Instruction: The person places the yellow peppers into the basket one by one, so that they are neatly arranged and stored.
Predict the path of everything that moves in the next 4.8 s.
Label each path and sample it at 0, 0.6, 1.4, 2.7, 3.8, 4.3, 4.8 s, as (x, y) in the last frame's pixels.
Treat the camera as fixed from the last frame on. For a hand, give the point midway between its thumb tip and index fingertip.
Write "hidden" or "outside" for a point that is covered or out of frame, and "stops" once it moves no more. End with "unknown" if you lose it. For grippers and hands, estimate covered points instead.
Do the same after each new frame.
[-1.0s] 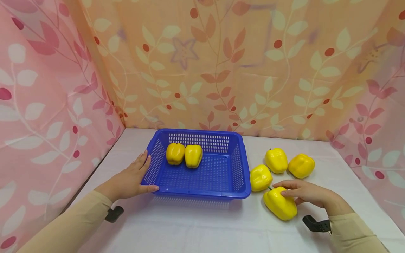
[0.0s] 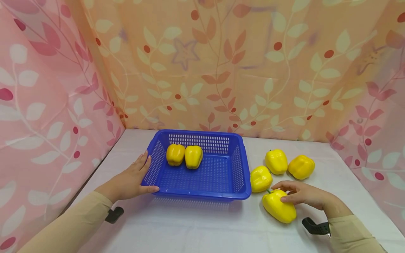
yellow bell pepper: (279, 207) (281, 197) (281, 182) (241, 151) (215, 145) (211, 148) (210, 150)
right hand: (278, 196) (282, 186) (283, 173) (243, 143) (216, 138) (212, 142) (211, 143)

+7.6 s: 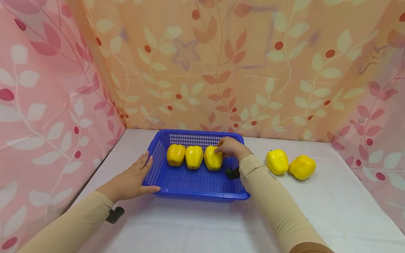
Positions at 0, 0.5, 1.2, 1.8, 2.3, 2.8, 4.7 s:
right hand: (215, 151) (217, 146) (222, 141) (239, 138) (262, 138) (283, 142) (311, 161)

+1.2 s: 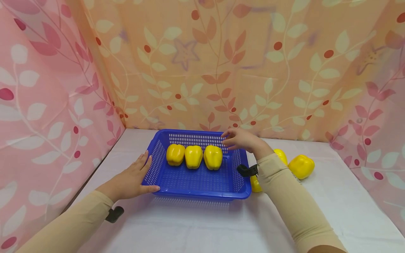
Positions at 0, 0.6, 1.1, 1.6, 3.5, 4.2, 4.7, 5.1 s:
right hand: (222, 141) (238, 138) (261, 138) (282, 141) (310, 161) (307, 163) unknown

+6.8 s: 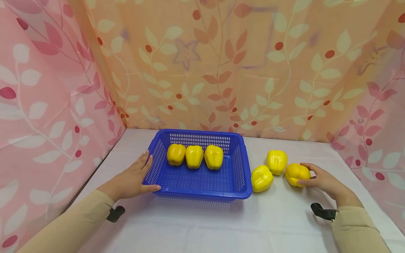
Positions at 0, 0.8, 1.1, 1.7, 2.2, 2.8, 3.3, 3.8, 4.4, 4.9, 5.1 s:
yellow bell pepper: (297, 175) (299, 179) (300, 180) (299, 181) (301, 175) (295, 162) (280, 151) (262, 143) (239, 142) (223, 144) (218, 145)
right hand: (299, 173) (301, 175) (302, 177) (303, 180) (305, 175) (298, 162) (284, 151) (265, 142) (241, 142) (224, 144) (219, 145)

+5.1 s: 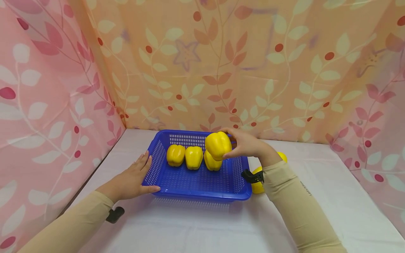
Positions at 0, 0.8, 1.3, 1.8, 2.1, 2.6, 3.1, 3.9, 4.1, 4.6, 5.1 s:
yellow bell pepper: (218, 145) (201, 152) (190, 155) (184, 161) (183, 169) (182, 175) (183, 178) (183, 180) (182, 179) (177, 180) (170, 180)
right hand: (219, 146) (201, 152) (191, 156) (184, 162) (182, 169) (181, 175) (182, 180) (184, 182) (183, 180) (181, 178) (176, 178)

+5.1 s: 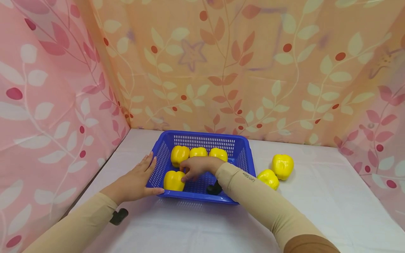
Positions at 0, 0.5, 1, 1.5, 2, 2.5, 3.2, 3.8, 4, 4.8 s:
right hand: (180, 180) (180, 178) (182, 174) (189, 163) (204, 154) (223, 149) (254, 151) (270, 164) (274, 168) (275, 176)

